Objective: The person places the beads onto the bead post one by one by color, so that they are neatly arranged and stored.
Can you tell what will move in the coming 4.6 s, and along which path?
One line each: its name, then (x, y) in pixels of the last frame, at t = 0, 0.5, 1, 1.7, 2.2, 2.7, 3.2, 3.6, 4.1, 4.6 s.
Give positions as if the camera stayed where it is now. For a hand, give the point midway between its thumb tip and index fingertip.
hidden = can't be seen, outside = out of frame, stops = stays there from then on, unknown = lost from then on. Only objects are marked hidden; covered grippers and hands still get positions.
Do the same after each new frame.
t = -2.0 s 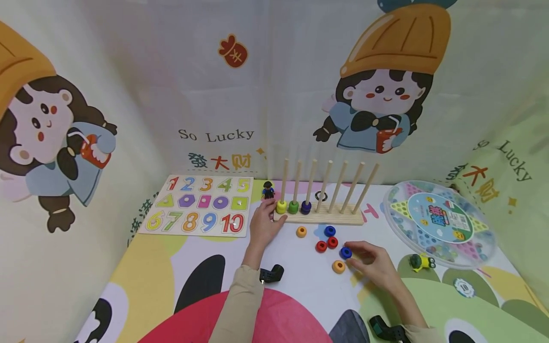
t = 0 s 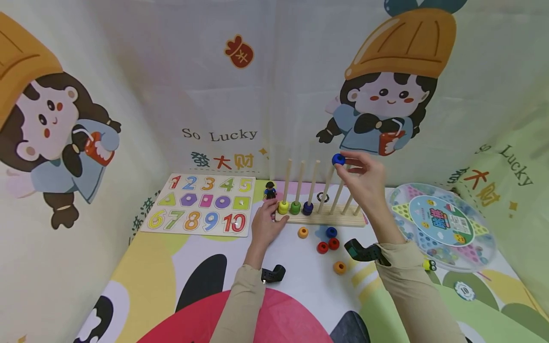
blue wooden bead: (338, 160) (319, 211) stops
blue wooden bead: (331, 232) (331, 232) (331, 232) (331, 232) (330, 231) (334, 214) (344, 179) (340, 162) (321, 206) (321, 206)
right hand: (340, 159) (338, 160) (340, 197) (333, 231) (331, 230) (334, 214) (346, 179) (343, 159) (337, 160) (345, 188)

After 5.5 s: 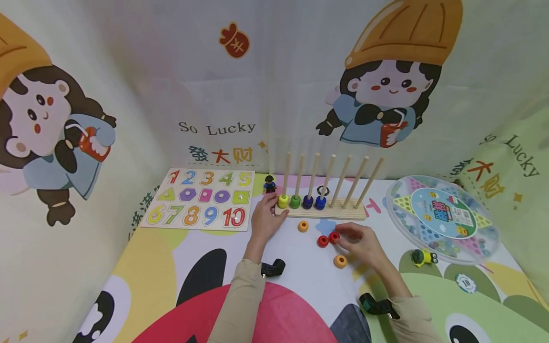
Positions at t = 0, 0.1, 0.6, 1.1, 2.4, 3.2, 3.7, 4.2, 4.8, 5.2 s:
red wooden bead: (334, 237) (334, 237) (336, 229) (349, 198) (353, 154) (332, 206) stops
red wooden bead: (323, 241) (323, 241) (323, 241) (323, 241) (323, 241) (323, 241) (323, 241) (322, 242) (322, 239) (329, 225)
right hand: (337, 236) (336, 238) (337, 231) (351, 200) (357, 152) (348, 183) (332, 225) (323, 245) (323, 242) (330, 227)

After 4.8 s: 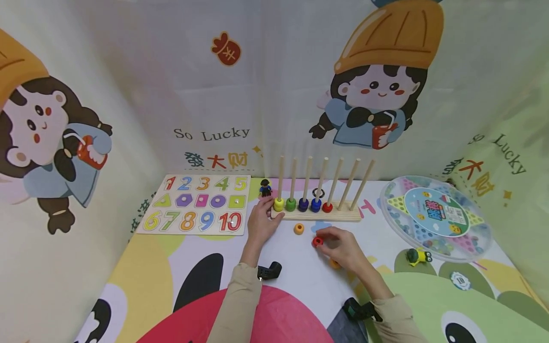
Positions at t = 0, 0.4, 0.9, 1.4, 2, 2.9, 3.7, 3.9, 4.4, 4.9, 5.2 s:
red wooden bead: (317, 241) (324, 226) (345, 189) (346, 157) (328, 203) stops
orange wooden bead: (298, 229) (298, 229) (298, 229) (298, 229) (298, 229) (298, 229) (298, 227) (300, 223) (313, 214) (336, 193) (357, 172)
right hand: (318, 243) (325, 228) (347, 190) (349, 155) (353, 163) (310, 224) (298, 228) (299, 226) (314, 216) (336, 194) (359, 170)

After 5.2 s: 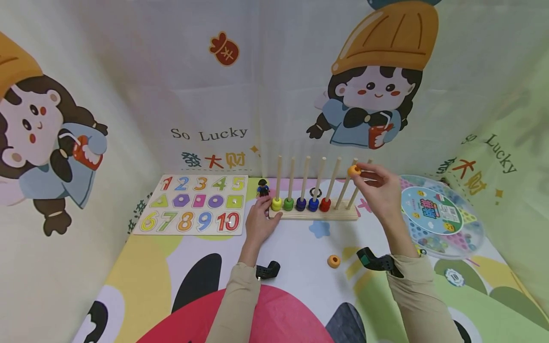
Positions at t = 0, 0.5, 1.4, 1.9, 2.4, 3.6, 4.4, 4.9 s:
orange wooden bead: (354, 171) (358, 156) (338, 207) stops
orange wooden bead: (334, 261) (334, 261) (334, 261) (334, 261) (335, 259) (352, 210) (361, 157) (357, 157)
right hand: (357, 170) (360, 155) (353, 205) (336, 253) (335, 262) (355, 214) (364, 155) (360, 155)

